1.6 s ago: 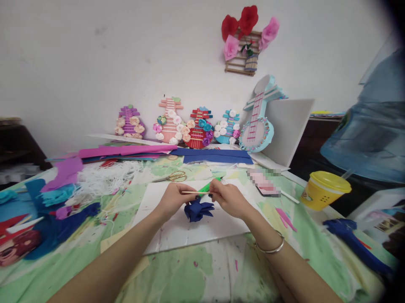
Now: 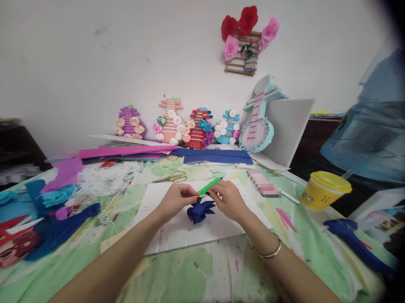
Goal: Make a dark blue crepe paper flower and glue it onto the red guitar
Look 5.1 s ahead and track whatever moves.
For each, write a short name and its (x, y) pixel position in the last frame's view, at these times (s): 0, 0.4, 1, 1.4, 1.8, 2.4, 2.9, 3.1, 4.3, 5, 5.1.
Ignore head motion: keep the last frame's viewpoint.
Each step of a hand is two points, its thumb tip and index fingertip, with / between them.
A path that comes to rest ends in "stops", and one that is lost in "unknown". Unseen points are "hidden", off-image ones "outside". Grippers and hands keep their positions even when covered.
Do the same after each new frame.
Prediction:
dark blue crepe paper flower: (199, 211) (200, 212) (199, 212) (198, 214) (197, 213) (199, 211) (199, 214) (199, 214) (200, 202) (202, 204) (203, 206)
thin wooden stick: (206, 195) (206, 195) (206, 196) (209, 190) (213, 187) (212, 188) (211, 188) (211, 188) (208, 181) stops
left hand: (200, 199)/(200, 199) (200, 196)/(202, 200) (201, 202)/(199, 199) (200, 205)/(198, 200) (198, 206)/(197, 199) (201, 202)/(199, 199) (200, 206)/(200, 201) (197, 207)/(200, 202) (197, 201)/(188, 193) stops
right hand: (209, 192)/(209, 196) (211, 191)/(214, 199) (208, 192)/(211, 199) (202, 197)/(209, 202) (202, 198)/(209, 202) (202, 197)/(211, 199) (202, 200)/(211, 200) (202, 200)/(210, 200) (212, 189)/(208, 189) (209, 192)/(205, 191) (208, 192)/(204, 191)

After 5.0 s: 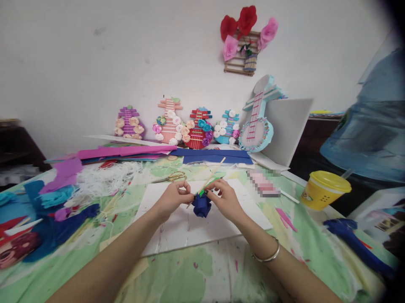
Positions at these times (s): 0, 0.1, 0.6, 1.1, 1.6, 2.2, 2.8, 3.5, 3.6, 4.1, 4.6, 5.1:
dark blue crepe paper flower: (202, 205) (203, 206) (204, 210) (204, 211) (204, 212) (204, 216) stops
thin wooden stick: (207, 182) (208, 183) (214, 185) (213, 185) (214, 186) (215, 192) (215, 191) stops
left hand: (197, 197)/(190, 194) (198, 198)/(190, 194) (199, 201)/(194, 196) (200, 202)/(192, 196) (201, 204)/(192, 199) (202, 209)/(193, 202) (202, 210)/(194, 202) (202, 209)/(194, 203) (202, 208)/(195, 202) (202, 208)/(195, 202) (201, 210)/(194, 202) (203, 211)/(198, 201)
right hand: (208, 192)/(204, 191) (208, 192)/(203, 191) (205, 200)/(201, 198) (203, 201)/(204, 200) (203, 202)/(204, 201) (200, 203)/(204, 203) (201, 205)/(203, 204) (201, 203)/(202, 204) (201, 203)/(202, 204) (201, 204)/(202, 203) (202, 205)/(203, 204) (203, 206)/(203, 204)

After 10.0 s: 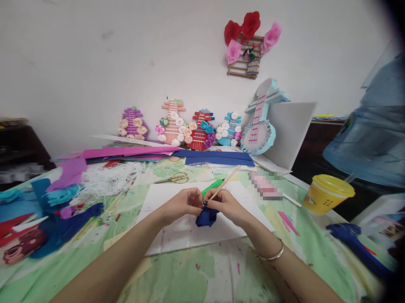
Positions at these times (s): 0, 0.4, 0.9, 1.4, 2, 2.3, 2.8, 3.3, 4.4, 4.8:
thin wooden stick: (218, 190) (219, 190) (217, 191) (218, 190) (215, 189) (215, 189) (215, 188) (215, 188) (241, 180) (225, 182)
left hand: (205, 215)/(201, 204) (205, 215)/(202, 204) (206, 210)/(200, 201) (206, 212)/(198, 202) (206, 212)/(202, 205) (206, 206)/(205, 202) (206, 204)/(206, 205) (207, 203)/(206, 202) (208, 205)/(202, 205) (204, 215)/(205, 204)
right hand: (205, 204)/(205, 204) (205, 204)/(205, 204) (205, 203)/(205, 203) (205, 204)/(206, 202) (209, 194)/(210, 195) (206, 196)/(208, 197) (208, 192)/(209, 197) (209, 191)/(210, 196) (231, 177)/(229, 168) (230, 180)/(224, 172)

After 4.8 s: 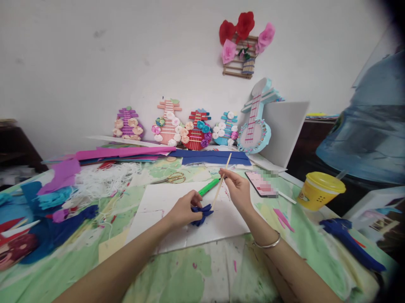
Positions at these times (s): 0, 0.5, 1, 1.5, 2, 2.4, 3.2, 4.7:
dark blue crepe paper flower: (201, 215) (195, 219) (194, 220) (194, 211) (195, 210) (196, 207) (199, 205) (202, 204)
thin wooden stick: (221, 181) (215, 196) (209, 199) (217, 197) stops
left hand: (200, 214)/(201, 203) (198, 209)/(200, 208) (200, 209)/(201, 209) (203, 204)/(202, 198) (202, 204)/(202, 197) (202, 201)/(198, 196) stops
right hand: (226, 179)/(220, 171) (211, 201)/(207, 204) (207, 211)/(201, 212) (204, 196)/(201, 197) (207, 199)/(204, 199) (202, 201)/(203, 200) stops

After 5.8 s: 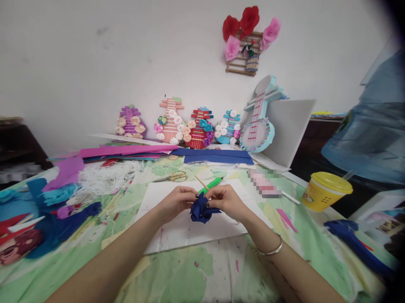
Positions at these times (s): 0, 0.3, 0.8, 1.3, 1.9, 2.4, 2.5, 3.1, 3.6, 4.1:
dark blue crepe paper flower: (201, 209) (201, 209) (202, 210) (203, 209) (199, 206) (200, 206) (200, 205) (199, 207) (195, 204) (196, 204)
thin wooden stick: (216, 199) (216, 199) (217, 199) (218, 199) (217, 200) (218, 200) (218, 200) (219, 200) (217, 189) (213, 191)
left hand: (200, 198)/(202, 199) (203, 197)/(202, 201) (202, 200)/(199, 199) (200, 202)/(199, 204) (202, 203)/(199, 201) (202, 202)/(200, 201) (202, 201)/(199, 201) (203, 197)/(200, 196) (200, 192)/(197, 192) (199, 191)/(199, 191)
right hand: (205, 205)/(205, 204) (205, 206)/(206, 205) (205, 202)/(206, 200) (205, 202)/(206, 200) (204, 206)/(204, 203) (207, 205)/(207, 204) (207, 204)/(207, 204) (204, 201)/(206, 202) (217, 192)/(208, 183) (216, 191)/(211, 193)

